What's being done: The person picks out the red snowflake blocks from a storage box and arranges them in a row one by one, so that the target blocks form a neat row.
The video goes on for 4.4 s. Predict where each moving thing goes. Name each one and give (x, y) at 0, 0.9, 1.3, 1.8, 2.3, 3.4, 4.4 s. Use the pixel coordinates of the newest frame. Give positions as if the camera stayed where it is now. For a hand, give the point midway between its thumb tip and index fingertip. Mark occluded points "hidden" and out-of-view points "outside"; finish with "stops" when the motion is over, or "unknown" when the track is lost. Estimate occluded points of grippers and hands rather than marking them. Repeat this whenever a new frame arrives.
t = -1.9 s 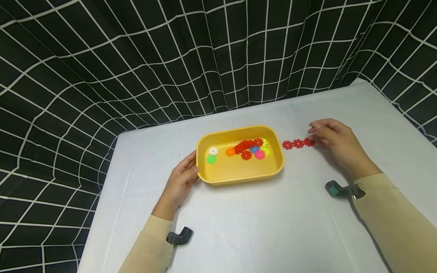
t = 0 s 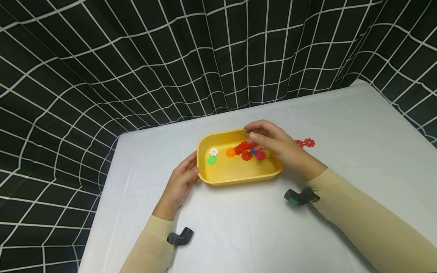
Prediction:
red snowflake block: (247, 156) (247, 156) (246, 155) (246, 153) (246, 152) (243, 152) (241, 146)
right hand: (252, 132) (241, 145) (246, 154) (248, 153) (248, 153) (245, 152) (243, 142)

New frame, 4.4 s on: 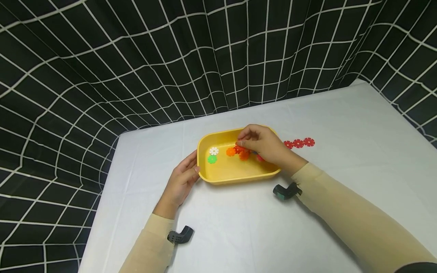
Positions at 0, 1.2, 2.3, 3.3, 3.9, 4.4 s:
red snowflake block: (241, 145) (279, 139) (316, 134) (320, 140) stops
right hand: (243, 141) (284, 136) (323, 129) (326, 135) stops

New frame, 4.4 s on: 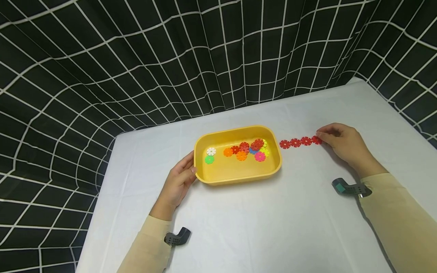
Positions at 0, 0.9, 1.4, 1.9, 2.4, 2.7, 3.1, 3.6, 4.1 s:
right hand: (323, 131) (323, 129) (318, 123) (302, 123) (283, 128) (262, 130) (249, 127) (248, 139) (248, 146)

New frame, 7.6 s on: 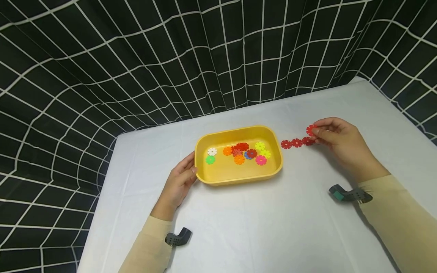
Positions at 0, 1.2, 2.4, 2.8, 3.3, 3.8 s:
red snowflake block: (311, 130) (331, 137) stops
right hand: (318, 128) (338, 131) (338, 132) (341, 129) (341, 125) (336, 118)

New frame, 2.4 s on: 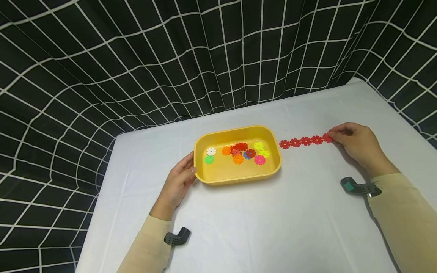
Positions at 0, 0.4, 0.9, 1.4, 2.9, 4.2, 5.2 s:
right hand: (336, 132) (339, 129) (339, 125) (333, 118) (271, 128) (248, 147) (251, 151)

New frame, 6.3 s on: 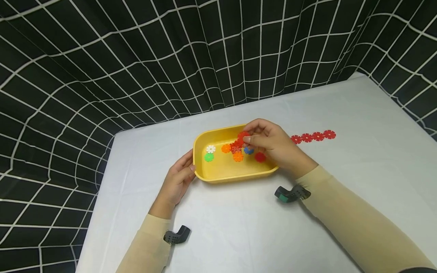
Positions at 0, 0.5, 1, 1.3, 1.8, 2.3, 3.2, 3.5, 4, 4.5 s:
red snowflake block: (244, 137) (269, 120) (302, 114) (318, 118) (341, 125) (342, 131) stops
right hand: (248, 135) (273, 116) (307, 109) (322, 113) (347, 119) (348, 125) (347, 124) (348, 122) (348, 113) (333, 95)

